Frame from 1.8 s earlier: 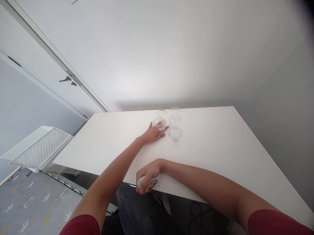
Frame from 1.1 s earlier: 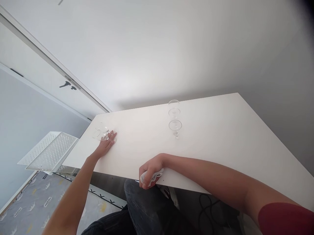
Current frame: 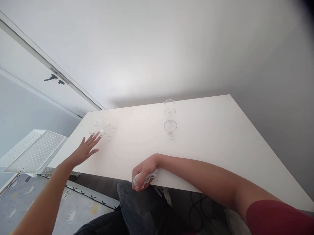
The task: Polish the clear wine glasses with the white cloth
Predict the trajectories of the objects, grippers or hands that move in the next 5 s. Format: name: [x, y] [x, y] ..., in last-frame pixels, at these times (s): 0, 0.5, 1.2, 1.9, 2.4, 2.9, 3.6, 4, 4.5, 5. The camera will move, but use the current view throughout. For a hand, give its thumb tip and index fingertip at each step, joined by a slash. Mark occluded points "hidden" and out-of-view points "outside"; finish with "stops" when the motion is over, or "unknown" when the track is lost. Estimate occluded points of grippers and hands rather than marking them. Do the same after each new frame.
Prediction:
clear wine glass: [169, 106] [169, 106] [169, 106] [169, 106] [161, 109] [152, 113] [117, 128] [103, 138] [94, 143] [81, 141]
clear wine glass: [170, 116] [170, 116] [170, 116] [170, 116] [162, 119] [153, 122] [117, 136] [103, 148] [92, 152] [84, 147]
clear wine glass: [170, 128] [170, 128] [170, 128] [170, 128] [163, 131] [155, 133] [124, 147] [110, 159] [100, 162] [94, 150]
left hand: [99, 149]/[102, 137] [103, 163]/[106, 149] [156, 148]/[165, 131] [173, 140]/[180, 124] unknown

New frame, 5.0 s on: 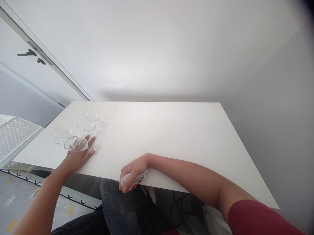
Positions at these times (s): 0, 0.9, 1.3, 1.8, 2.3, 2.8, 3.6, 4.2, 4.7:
white cloth: [133, 180] [133, 179] [134, 179] [134, 180] [134, 179] [129, 180] [124, 140] [130, 132] [127, 139]
clear wine glass: [63, 133] [66, 140] stops
clear wine glass: [65, 140] [76, 144] stops
clear wine glass: [78, 145] [85, 134] [86, 136] [86, 135] [88, 136] [88, 136] [96, 135] [123, 128] [116, 132]
left hand: [93, 149]/[94, 138] [102, 141]/[95, 135] [103, 142]/[98, 137] [104, 142]/[98, 136] [100, 158]/[93, 149] [94, 150]/[95, 147] [89, 135]/[104, 132] [129, 131]/[121, 122] [121, 133]/[118, 128]
right hand: [125, 197]/[134, 187] [125, 197]/[134, 186] [124, 197]/[134, 186] [124, 197]/[134, 186] [124, 197]/[133, 189] [118, 190]/[125, 189] [131, 131]/[130, 134] [131, 131]/[136, 133] [133, 133]/[136, 135]

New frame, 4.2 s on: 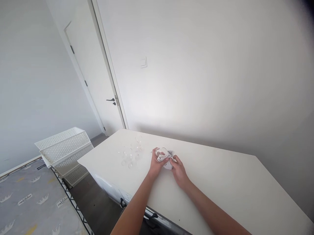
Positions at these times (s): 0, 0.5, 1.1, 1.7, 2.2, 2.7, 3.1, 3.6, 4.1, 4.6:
white cloth: [168, 160] [166, 165] [167, 164] [173, 164] [180, 163] [169, 165] [170, 161] [167, 166] [171, 166] [173, 164]
clear wine glass: [161, 155] [156, 157] [155, 158] [163, 158] [161, 157] [164, 160] [163, 159] [163, 164] [165, 163] [167, 161]
left hand: [168, 159]/[160, 150] [162, 158]/[158, 154] [162, 156]/[158, 154] [167, 159]/[165, 152] [162, 156]/[164, 153] [164, 158]/[166, 154] [163, 158]/[165, 155] [165, 160]/[166, 159] [165, 161]/[167, 160] [163, 157]/[165, 160]
right hand: [170, 159]/[172, 162] [172, 161]/[173, 164] [167, 165]/[166, 161] [174, 159]/[174, 155] [183, 157]/[182, 153] [168, 164]/[174, 149] [172, 162]/[174, 149] [171, 162]/[170, 152] [169, 164]/[169, 156] [173, 159]/[173, 153]

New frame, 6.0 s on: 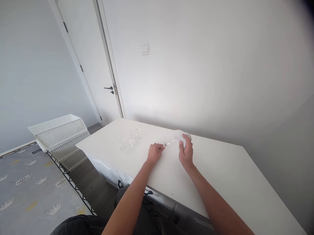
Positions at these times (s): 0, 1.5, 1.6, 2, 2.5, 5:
white cloth: hidden [175, 150] [174, 150] [170, 149] [165, 157] [170, 155]
clear wine glass: [174, 140] [173, 151] [172, 150] [170, 145] [163, 146] [164, 147]
left hand: [164, 147]/[165, 151] [168, 152]/[165, 159] [168, 151]/[165, 157] [167, 148]/[167, 152] [163, 147]/[163, 140] [164, 153]/[162, 141]

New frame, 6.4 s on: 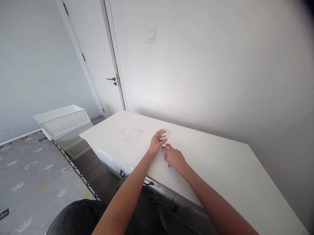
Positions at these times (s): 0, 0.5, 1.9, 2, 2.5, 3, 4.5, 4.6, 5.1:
white cloth: [168, 161] [178, 158] [168, 149] [167, 149] [168, 145] [174, 149] [168, 146] stops
clear wine glass: [135, 132] [135, 132] [151, 129] [154, 133] [154, 137] [154, 134] [163, 138] [165, 138] [167, 139]
clear wine glass: [165, 136] [183, 132] [185, 130] stops
left hand: [167, 139]/[165, 130] [146, 133]/[142, 135] [156, 134]/[150, 130] [160, 135]/[153, 131] [163, 136]/[155, 133] [160, 137]/[153, 130] [163, 138]/[161, 133] [163, 138]/[163, 133] [161, 137]/[165, 138]
right hand: [167, 152]/[163, 149] [179, 147]/[177, 146] [174, 144]/[174, 141] [173, 143]/[174, 140] [180, 137]/[177, 142] [175, 142]/[176, 142] [172, 143]/[172, 132] [174, 143]/[174, 132] [167, 143]/[169, 133]

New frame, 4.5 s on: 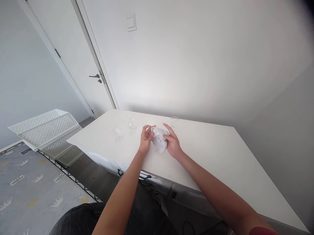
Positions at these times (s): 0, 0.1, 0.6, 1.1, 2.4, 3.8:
white cloth: [160, 140] [162, 138] [161, 139] [171, 133] [169, 141] [155, 148]
clear wine glass: [155, 133] [156, 132] [158, 133] [166, 132] [166, 140] [153, 135]
left hand: [155, 133]/[152, 128] [154, 133]/[154, 128] [152, 131]/[156, 132] [160, 136]/[157, 131] [160, 139]/[160, 145] [154, 132]/[155, 129]
right hand: [164, 136]/[163, 125] [165, 135]/[165, 125] [159, 137]/[160, 127] [166, 132]/[167, 128] [170, 128]/[165, 129] [152, 143]/[151, 144]

